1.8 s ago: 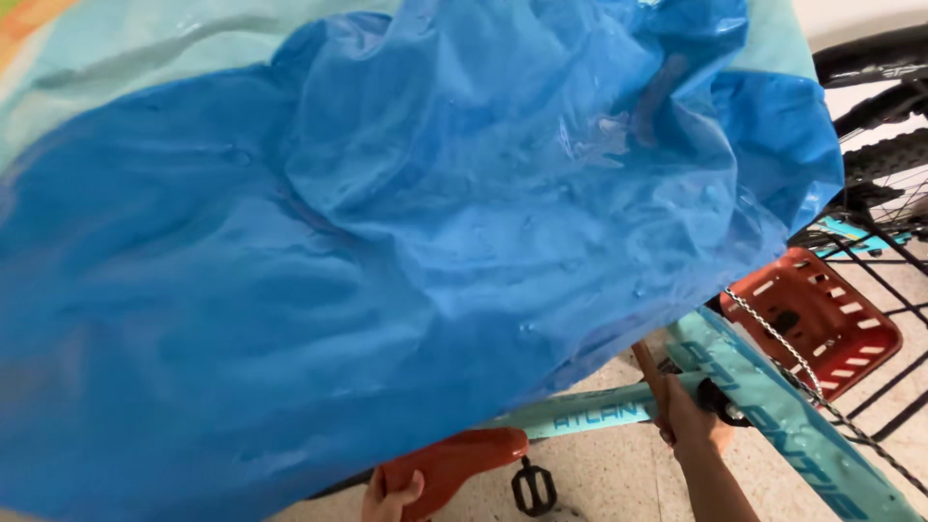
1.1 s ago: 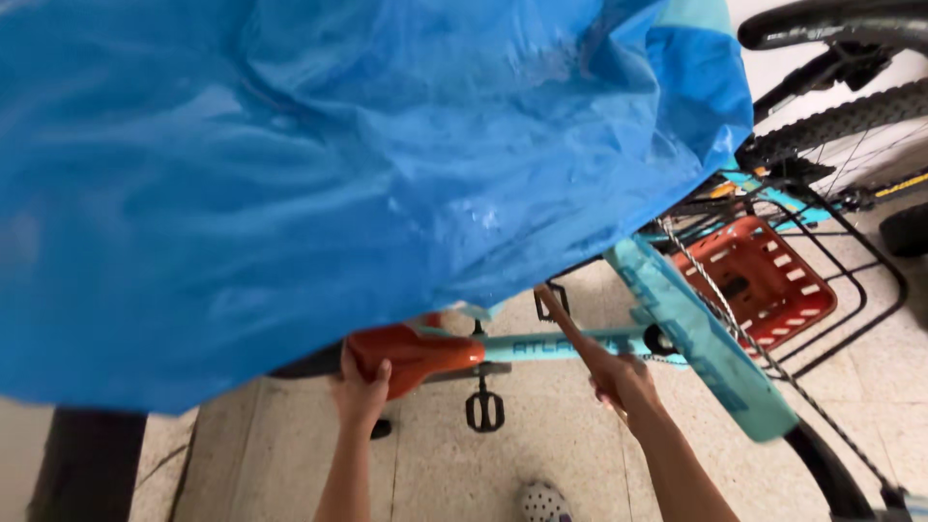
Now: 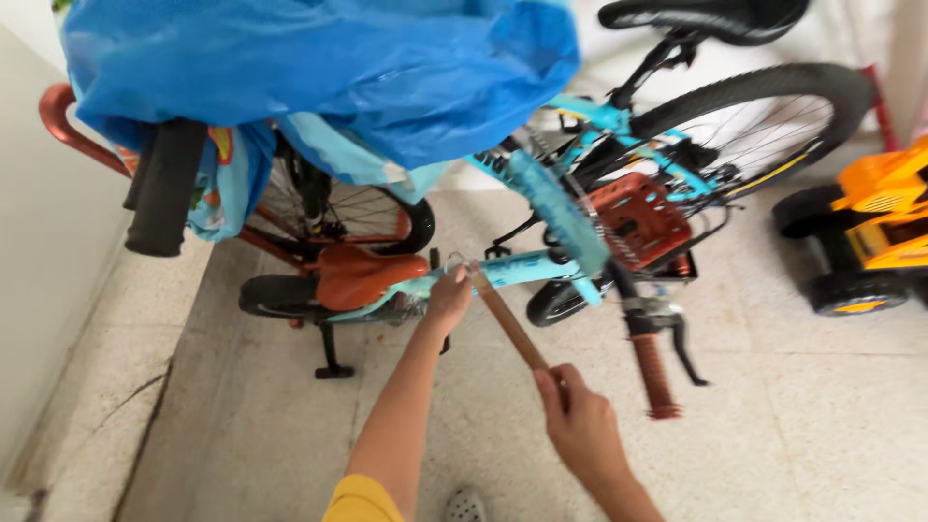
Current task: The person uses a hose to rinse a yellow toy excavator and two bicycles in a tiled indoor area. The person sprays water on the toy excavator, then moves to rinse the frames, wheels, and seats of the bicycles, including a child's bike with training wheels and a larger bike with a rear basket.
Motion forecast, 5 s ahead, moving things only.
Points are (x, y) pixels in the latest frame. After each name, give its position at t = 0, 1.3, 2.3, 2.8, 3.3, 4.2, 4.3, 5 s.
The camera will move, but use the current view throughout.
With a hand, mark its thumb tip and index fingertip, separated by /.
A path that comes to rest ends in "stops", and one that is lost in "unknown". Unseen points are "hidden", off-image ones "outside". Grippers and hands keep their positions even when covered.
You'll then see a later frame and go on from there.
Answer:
tan garden hose: (528, 351) (708, 370) (768, 452) (754, 444) (860, 382) (845, 213) (829, 215) (806, 213)
turquoise child's bike with training wheels: (529, 267) (477, 303) (480, 269) (442, 291) (451, 277) (485, 281) stops
left hand: (471, 263)/(470, 264) (534, 338)/(523, 358) (500, 251)/(480, 292) (466, 302)/(455, 340) (523, 283)/(511, 255) (647, 175)/(652, 186) (643, 165)/(665, 168) (630, 141)/(659, 139)
right hand: (539, 373)/(549, 379) (701, 352)/(700, 360) (698, 332)/(695, 354) (687, 336)/(686, 358) (779, 260)/(765, 276) (741, 141)/(732, 144) (732, 153)/(721, 155) (733, 153)/(727, 155)

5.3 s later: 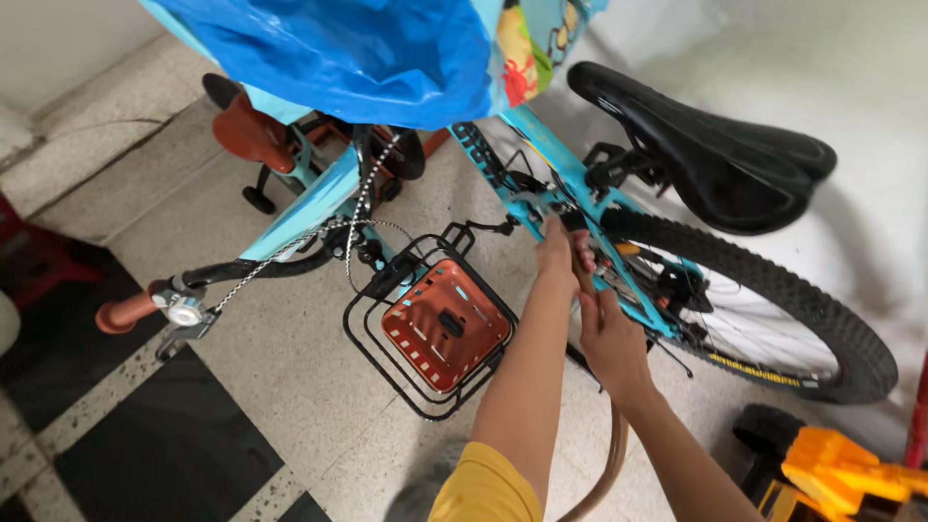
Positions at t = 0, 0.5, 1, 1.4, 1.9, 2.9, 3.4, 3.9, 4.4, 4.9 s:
tan garden hose: (618, 413) (616, 410) (605, 364) (604, 344) (601, 332) (620, 337) (623, 338) (613, 303) (612, 301) (648, 310)
left hand: (550, 215)/(582, 235) (553, 213)/(578, 229) (544, 221)/(557, 230) (531, 226)/(549, 236) (531, 245)/(546, 248) (528, 260)/(541, 259) (514, 286)/(518, 282) (524, 269)/(542, 270) (495, 278)/(519, 269) (510, 265)/(539, 260)
right hand: (584, 299)/(594, 305) (585, 302)/(595, 308) (575, 302)/(587, 305) (573, 300)/(585, 303) (576, 302)/(584, 306) (578, 302)/(585, 301) (572, 300)/(578, 296) (580, 300)/(586, 301) (579, 298)/(582, 299) (613, 301)/(618, 296)

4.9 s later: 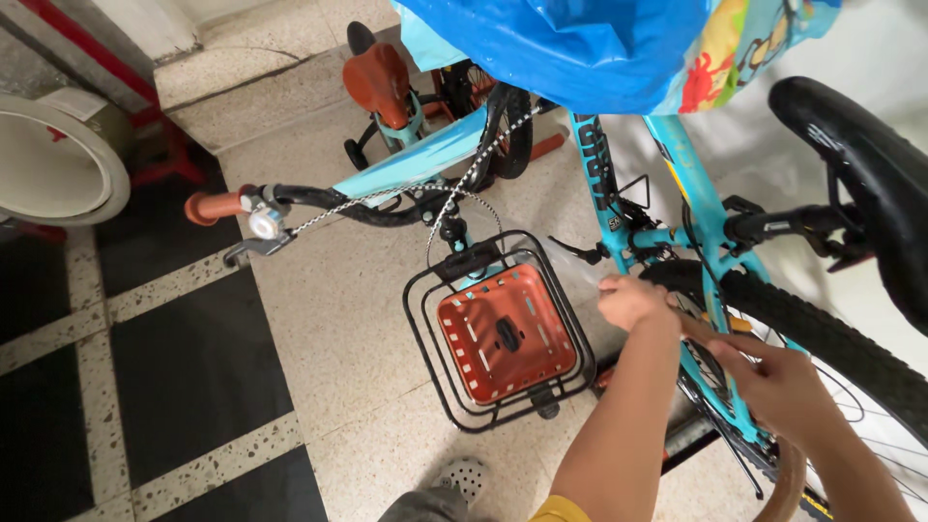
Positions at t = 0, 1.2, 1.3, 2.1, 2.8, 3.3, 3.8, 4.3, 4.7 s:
tan garden hose: (747, 370) (382, 314) (376, 304) (355, 310) (351, 320) stops
left hand: (603, 276)/(636, 280) (375, 252)/(376, 264) (373, 246)/(374, 258) (335, 222)/(342, 234) (315, 235)/(332, 248) (310, 237)/(329, 251) (331, 228)/(348, 243) (323, 229)/(341, 243) (317, 235)/(337, 249)
right hand: (712, 347)/(714, 345) (364, 323)/(380, 332) (352, 311)/(367, 321) (309, 281)/(323, 299) (309, 288)/(318, 306) (308, 290)/(316, 309) (313, 284)/(319, 303) stops

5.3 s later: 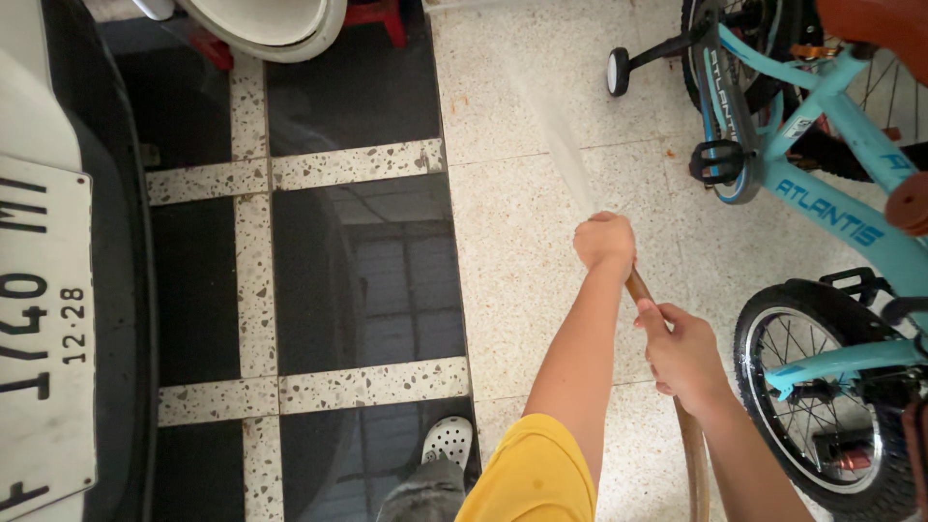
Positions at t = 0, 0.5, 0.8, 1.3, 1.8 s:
tan garden hose: (673, 362) (667, 367) (665, 368) (642, 366) (597, 363)
left hand: (605, 212)/(622, 237) (602, 213)/(617, 237) (589, 214)/(609, 240) (561, 216)/(583, 238) (519, 216)/(534, 229)
right hand: (642, 306)/(636, 328) (638, 309)/(630, 329) (630, 308)/(624, 330) (607, 309)/(601, 331) (557, 304)/(556, 327)

